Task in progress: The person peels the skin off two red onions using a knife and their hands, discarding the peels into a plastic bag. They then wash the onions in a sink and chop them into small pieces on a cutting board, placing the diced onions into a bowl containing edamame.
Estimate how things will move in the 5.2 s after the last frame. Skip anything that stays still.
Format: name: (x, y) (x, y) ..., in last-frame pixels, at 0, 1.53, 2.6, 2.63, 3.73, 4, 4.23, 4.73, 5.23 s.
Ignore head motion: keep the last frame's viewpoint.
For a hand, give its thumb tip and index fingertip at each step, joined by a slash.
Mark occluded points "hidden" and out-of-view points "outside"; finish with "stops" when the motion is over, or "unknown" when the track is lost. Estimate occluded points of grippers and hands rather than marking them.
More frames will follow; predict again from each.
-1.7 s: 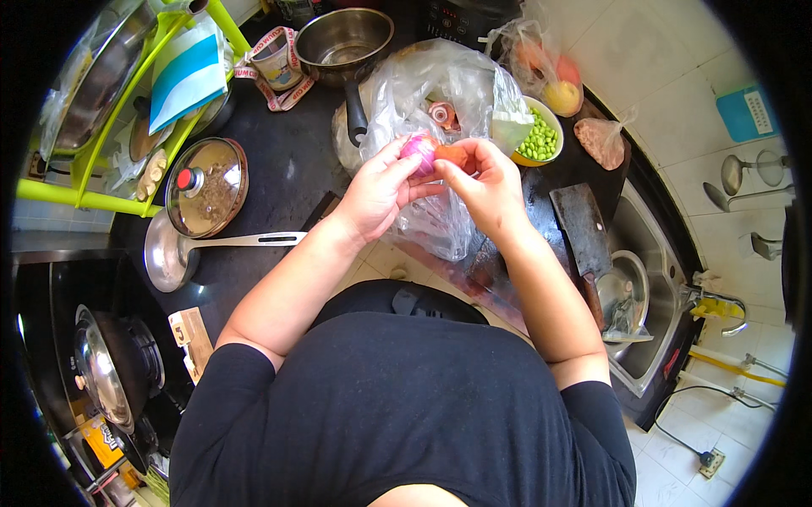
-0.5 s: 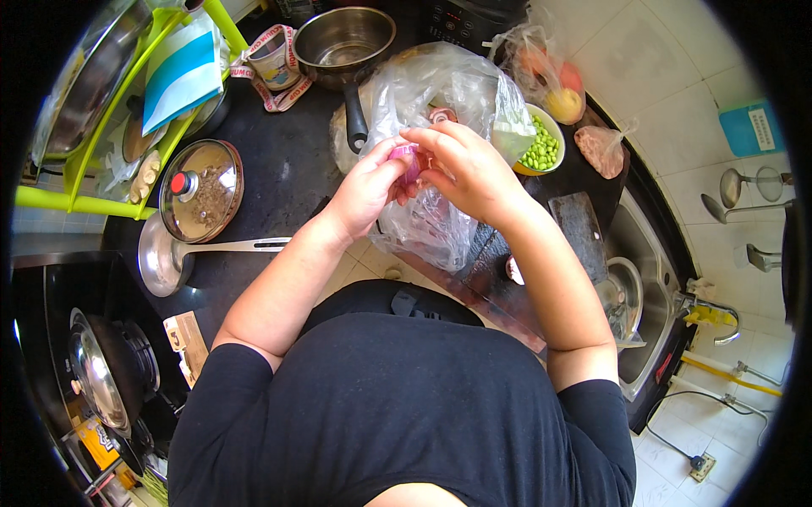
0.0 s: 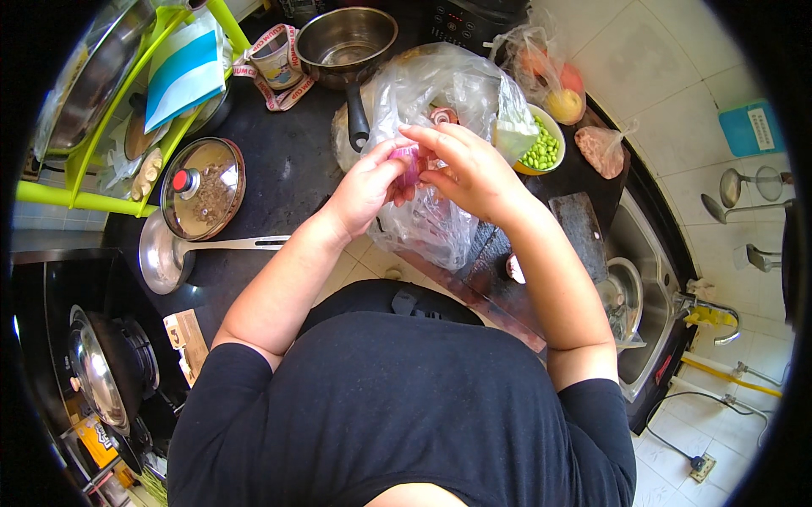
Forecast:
red onion: (406, 165) (595, 319) hidden hidden (591, 306) hidden hidden hidden hidden
red onion: (515, 267) (515, 267) (515, 267) (515, 267) (515, 267) (515, 267) (519, 275) (546, 267) (526, 260)
left hand: (401, 160)/(421, 150) (594, 316)/(600, 298) (610, 277)/(610, 294) (608, 277)/(608, 291) (628, 249)/(626, 244) (510, 235)/(504, 222) (507, 274)/(506, 252) (520, 262)/(527, 249) (495, 239)/(496, 234)
right hand: (429, 173)/(403, 129) (597, 308)/(599, 304) (576, 296)/(573, 292) (573, 298)/(571, 294) (604, 300)/(603, 295) (623, 296)/(621, 294) (599, 288)/(599, 282) (530, 275)/(535, 247) (520, 269)/(522, 233)

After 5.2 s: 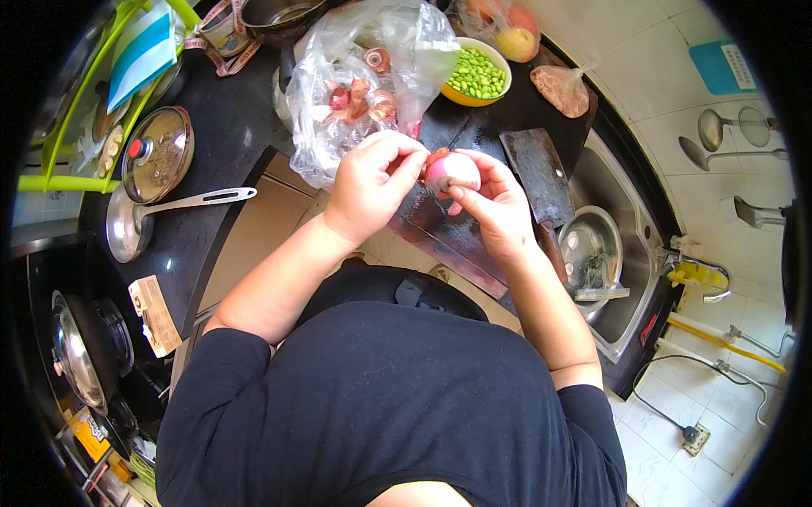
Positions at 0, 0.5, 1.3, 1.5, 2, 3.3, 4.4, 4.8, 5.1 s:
red onion: (452, 175) (409, 132) (384, 124) (393, 117) (392, 115) (389, 129) (386, 120) stops
left hand: (419, 158)/(421, 154) (372, 109)/(379, 95) (353, 91)/(354, 91) (354, 87)/(353, 84) (368, 121)/(378, 108) (365, 126)/(366, 118) (361, 101)/(364, 97) (367, 118)/(373, 106) (366, 122)/(371, 110)
right hand: (451, 190)/(455, 154) (413, 148)/(417, 120) (378, 144)/(398, 104) (404, 129)/(407, 102) (406, 118)/(397, 110) (379, 134)/(407, 123) (416, 118)/(390, 117) stops

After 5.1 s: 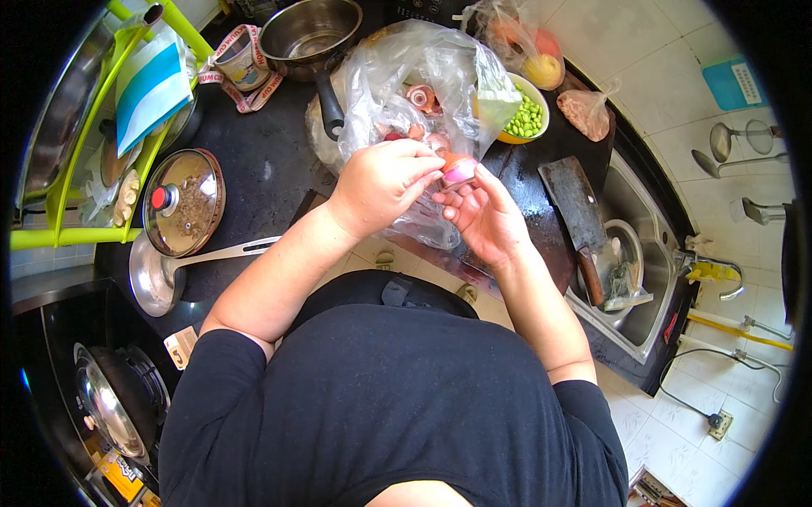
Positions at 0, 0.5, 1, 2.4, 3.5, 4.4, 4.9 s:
red onion: (458, 171) (454, 175) (455, 177) (455, 182) (471, 174) (454, 191) (475, 172)
left hand: (432, 175)/(437, 163) (430, 172)/(433, 162) (431, 168)/(428, 160) (438, 187)/(440, 174) (406, 149)/(402, 143) (432, 193)/(431, 181) (412, 164)/(412, 155)
right hand: (480, 165)/(449, 164) (478, 166)/(445, 168) (481, 167)/(444, 169) (443, 212)/(454, 155) (493, 172)/(462, 152) (453, 206)/(445, 165) (495, 167)/(465, 156)

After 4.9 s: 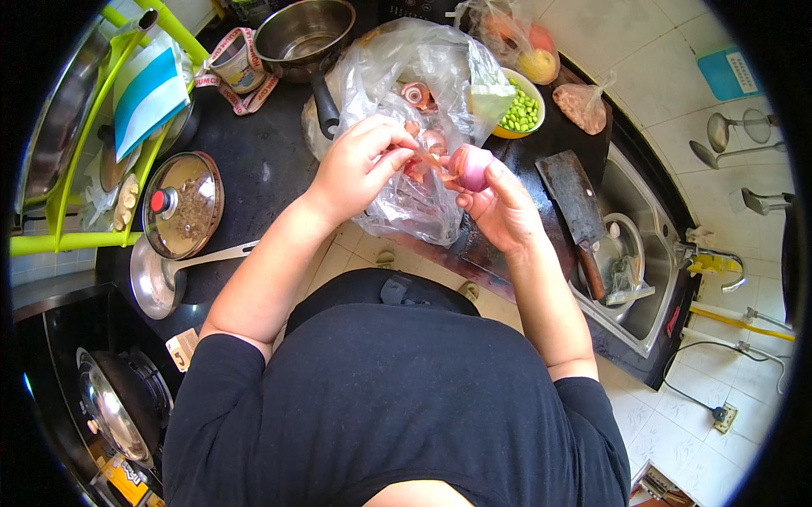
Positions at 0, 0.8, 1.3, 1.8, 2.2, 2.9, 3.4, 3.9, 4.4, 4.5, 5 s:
red onion: (471, 167) (452, 186) (469, 175) (457, 182) (453, 181) (462, 168) (455, 181) (472, 163) (477, 171) (479, 174) (575, 212)
left hand: (408, 161)/(408, 152) (427, 186)/(425, 175) (407, 159)/(406, 150) (434, 184)/(430, 173) (433, 180)/(429, 168) (421, 162)/(423, 153) (432, 184)/(428, 173) (421, 171)/(417, 161) (420, 149)/(423, 139) (417, 143)/(420, 132) (413, 129)/(417, 116)
right hand: (491, 162)/(461, 152) (467, 190)/(445, 165) (497, 163)/(453, 156) (466, 181)/(444, 165) (470, 174)/(440, 165) (490, 159)/(453, 151) (474, 175)/(455, 157) (499, 152)/(464, 150) (504, 154)/(460, 145) (505, 157)/(462, 148) (598, 200)/(568, 185)

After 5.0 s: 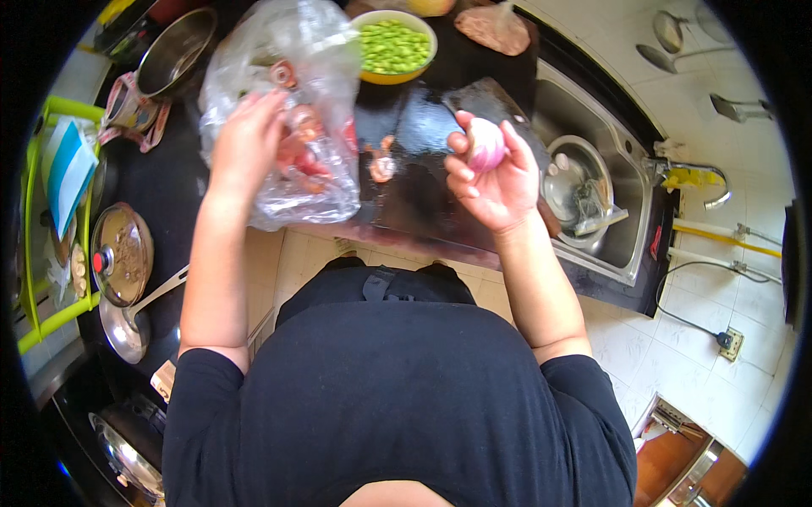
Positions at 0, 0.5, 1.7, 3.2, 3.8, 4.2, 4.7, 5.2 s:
red onion: (482, 144) (613, 214) (549, 183) (549, 166) (588, 193) (583, 191) (575, 189) (567, 187)
clear plastic bag of peels: (294, 114) (294, 114) (294, 114) (258, 107) (240, 94) (251, 90) stops
left hand: (275, 114)/(276, 99) (573, 192)/(571, 188) (546, 157)/(545, 151) (147, 140)/(151, 149) (197, 89)/(161, 75) (566, 226)/(568, 216) (581, 207)/(575, 205) (571, 178)/(563, 177)
right hand: (510, 123)/(463, 116) (624, 204)/(614, 202) (547, 193)/(546, 179) (544, 168)/(547, 156) (590, 176)/(588, 183) (542, 199)/(540, 192) (534, 181)/(536, 176) (559, 153)/(558, 152)

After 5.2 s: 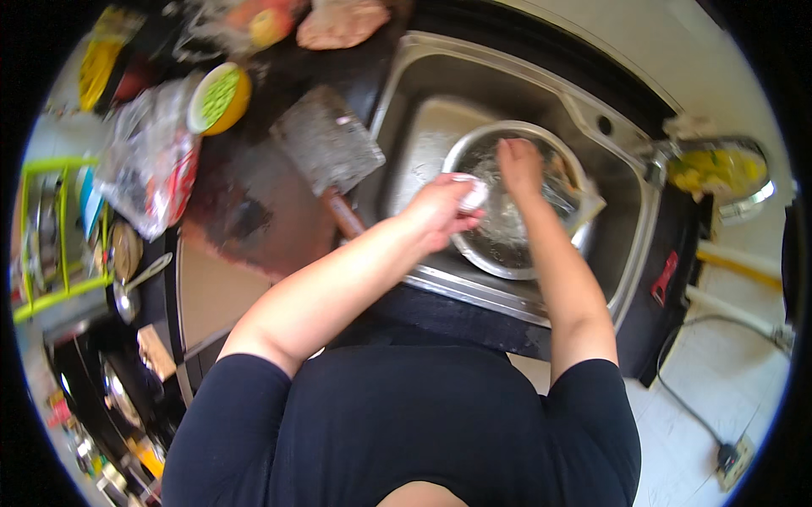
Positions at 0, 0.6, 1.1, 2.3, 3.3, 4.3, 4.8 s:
red onion: hidden hidden (500, 209) (313, 207) (195, 416) (249, 496) (252, 502)
red onion: (471, 194) (461, 224) (473, 224) (319, 266) (208, 417) (254, 497) (252, 504)
left hand: (471, 181)/(472, 180) (468, 186)/(470, 187) (488, 183)/(496, 183) (297, 209)/(320, 211) (190, 418)/(194, 409) (249, 501)/(244, 492) outside/(246, 500)
right hand: (497, 148)/(502, 147) (504, 171)/(496, 180) (507, 195)/(501, 185) (540, 195)/(554, 178) (195, 384)/(190, 382) (236, 474)/(233, 473) (208, 455)/(201, 452)

